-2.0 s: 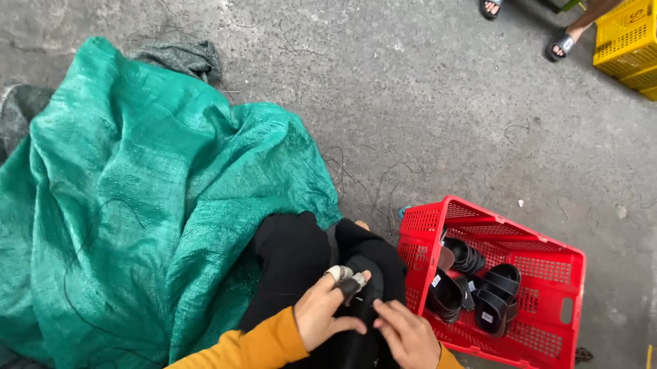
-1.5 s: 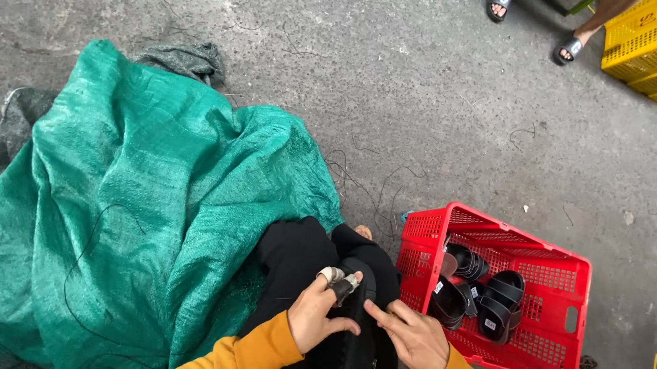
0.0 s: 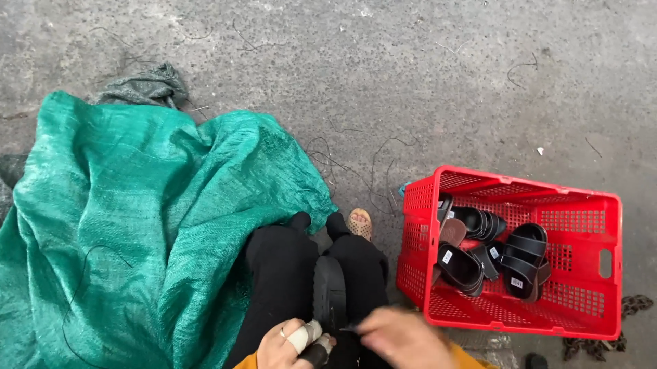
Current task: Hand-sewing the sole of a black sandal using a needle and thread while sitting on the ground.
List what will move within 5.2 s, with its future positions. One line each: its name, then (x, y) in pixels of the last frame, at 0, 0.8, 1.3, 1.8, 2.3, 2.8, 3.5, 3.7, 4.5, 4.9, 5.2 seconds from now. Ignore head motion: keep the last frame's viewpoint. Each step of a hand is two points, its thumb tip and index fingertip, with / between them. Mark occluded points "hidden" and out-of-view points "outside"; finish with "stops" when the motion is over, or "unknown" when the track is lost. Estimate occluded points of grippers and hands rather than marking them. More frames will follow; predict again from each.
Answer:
black sandal with ridged sole: (330, 297) (325, 306) (325, 306) (326, 301) (327, 304) (323, 313) (330, 306) stops
wooden-handled sewing awl: (357, 329) (576, 289) (374, 342) (360, 320) (369, 310) (341, 310) (337, 307) (343, 311) (366, 326) (378, 334) (371, 323)
left hand: (334, 333)/(324, 341) (318, 333)/(302, 324) (305, 273)/(326, 259) (272, 171)/(278, 182) (326, 322)/(328, 274) (333, 334)/(332, 284) (328, 324)/(323, 294) (345, 332)/(334, 296) (336, 331)/(329, 334) (314, 302)/(322, 308) (306, 200)/(324, 217)
right hand: (373, 341)/(365, 333) (601, 293)/(599, 259) (368, 345)/(357, 331) (357, 336)/(356, 306) (371, 321)/(344, 297) (351, 320)/(347, 311) (351, 321)/(347, 306) (398, 327)/(366, 303) (450, 293)/(442, 290) (365, 338)/(356, 314) (355, 322)/(345, 316)

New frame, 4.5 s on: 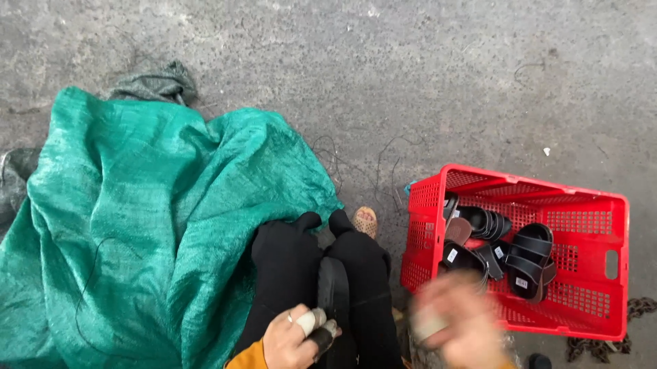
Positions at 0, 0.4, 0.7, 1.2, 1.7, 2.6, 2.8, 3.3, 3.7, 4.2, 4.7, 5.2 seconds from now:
black sandal with ridged sole: (334, 302) (331, 301) (331, 301) (331, 301) (336, 297) (332, 292) (331, 289) (333, 303) stops
wooden-handled sewing awl: (368, 320) (380, 328) (373, 318) (372, 299) (344, 297) (361, 297) (356, 301) (387, 292) (381, 322) (369, 293) (337, 293) (336, 299)
left hand: (338, 326)/(331, 329) (316, 297)/(324, 303) (308, 194)/(326, 211) (328, 316)/(328, 273) (337, 318)/(317, 286) (336, 325)/(338, 314) (345, 310)/(346, 311) (326, 326)/(312, 285) (313, 211)/(340, 227) (284, 266)/(297, 239) (334, 313)/(321, 271) (325, 317)/(322, 304)
right hand: (453, 288)/(445, 285) (367, 332)/(359, 308) (357, 316)/(348, 310) (371, 309)/(346, 289) (356, 313)/(354, 295) (373, 312)/(367, 295) (372, 316)/(363, 297) (389, 308)/(387, 262) (366, 325)/(362, 316) (372, 306)/(345, 286) (353, 300)/(349, 289) (362, 308)/(346, 292)

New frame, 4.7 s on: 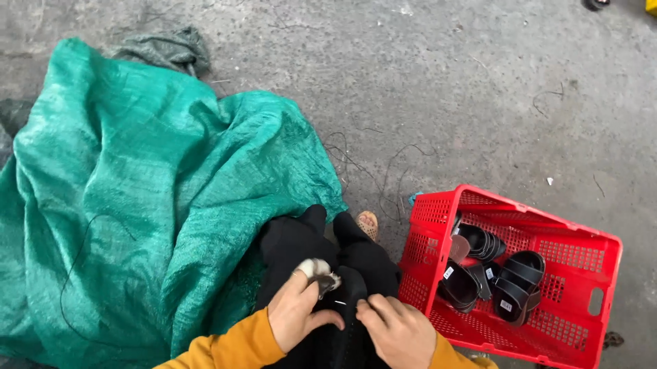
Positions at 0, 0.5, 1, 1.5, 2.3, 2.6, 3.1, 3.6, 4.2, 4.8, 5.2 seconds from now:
wooden-handled sewing awl: (349, 304) (347, 311) (370, 319) (368, 319) (373, 338) (368, 315) (386, 314) (344, 309) (383, 320) (351, 311) (364, 321)
left hand: (344, 325)/(336, 281) (333, 327)/(332, 314) (350, 339)/(355, 335) (345, 340)/(342, 336) (334, 270)/(353, 256) (321, 193)/(330, 210) (338, 332)/(346, 281) (339, 339)/(346, 285) (344, 343)/(350, 286) (331, 316)/(333, 301) (356, 329)/(352, 287)
right hand: (363, 314)/(362, 302) (373, 323)/(360, 306) (390, 334)/(378, 314) (378, 336)/(372, 313) (366, 306)/(364, 287) (363, 299)/(361, 279) (379, 322)/(358, 301) (354, 321)/(354, 308) (388, 336)/(360, 313) (366, 326)/(364, 311) (444, 341)/(410, 316)

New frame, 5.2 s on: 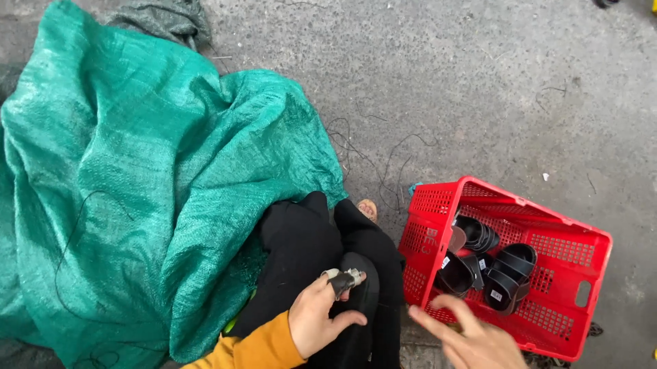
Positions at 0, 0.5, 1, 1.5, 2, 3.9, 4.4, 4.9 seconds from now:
black sandal with ridged sole: (356, 305) (360, 302) (370, 310) (399, 322) stops
wooden-handled sewing awl: (372, 312) (385, 324) (372, 294) outside (411, 357) hidden hidden hidden
red thread snips: hidden hidden hidden hidden hidden (338, 331) (333, 317) (398, 309)
left hand: (365, 320)/(363, 278) (362, 316)/(361, 275) (352, 313)/(350, 272) (223, 233)/(237, 211) (311, 290)/(324, 281) unknown
right hand: (448, 336)/(416, 310) (372, 329)/(370, 316) (381, 297)/(382, 283) outside (394, 357)/(381, 337) (344, 345)/(345, 344) (338, 329)/(341, 322) (390, 319)/(398, 299)

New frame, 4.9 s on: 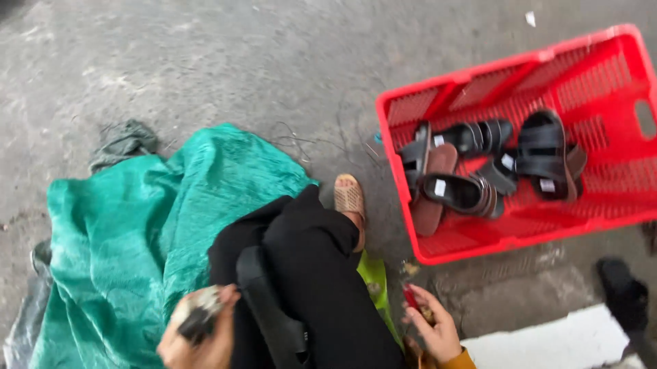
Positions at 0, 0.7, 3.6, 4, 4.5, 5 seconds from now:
black sandal with ridged sole: (269, 307) (269, 307) (290, 324) (275, 335) (279, 341) (292, 339)
wooden-handled sewing awl: hidden hidden (405, 307) (378, 343) outside outside
red thread snips: (413, 300) (247, 294) hidden hidden (381, 359) (381, 359)
left hand: (235, 298)/(223, 297) (171, 338)/(156, 336) outside outside/(262, 365) outside outside
right hand: (408, 314)/(409, 291) (238, 316)/(227, 298) (404, 327)/(404, 319) outside/(350, 362) outside outside

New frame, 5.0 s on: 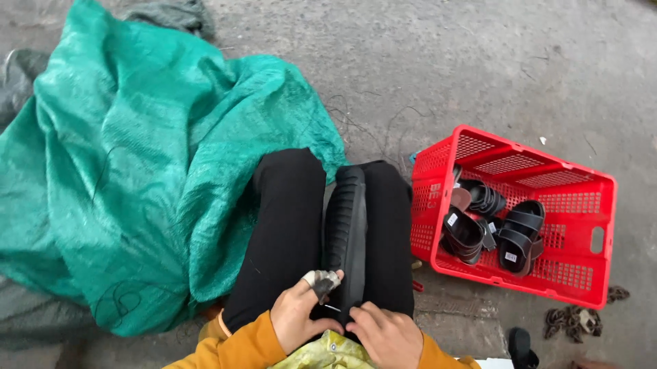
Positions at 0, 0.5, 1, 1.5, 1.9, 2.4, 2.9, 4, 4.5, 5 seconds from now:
wooden-handled sewing awl: (337, 309) (348, 320) (343, 317) (339, 316) (349, 316) (362, 316) hidden (330, 309) (355, 315) (382, 322)
left hand: (339, 331)/(341, 274) (310, 345)/(332, 277) (316, 333)/(326, 329) (310, 329)/(313, 291) (305, 319)/(317, 294) (334, 337)/(333, 289) (332, 331)/(330, 285) (336, 333)/(324, 296) (324, 332)/(321, 305) (342, 345)/(345, 336)
right hand: (351, 326)/(355, 313) (330, 339)/(328, 304) (339, 327)/(341, 313) (353, 332)/(351, 311) (532, 264)/(523, 258) (379, 329)/(357, 306) (364, 329)/(346, 305) (348, 324)/(342, 306) (378, 333)/(368, 318) (370, 332)/(366, 319)

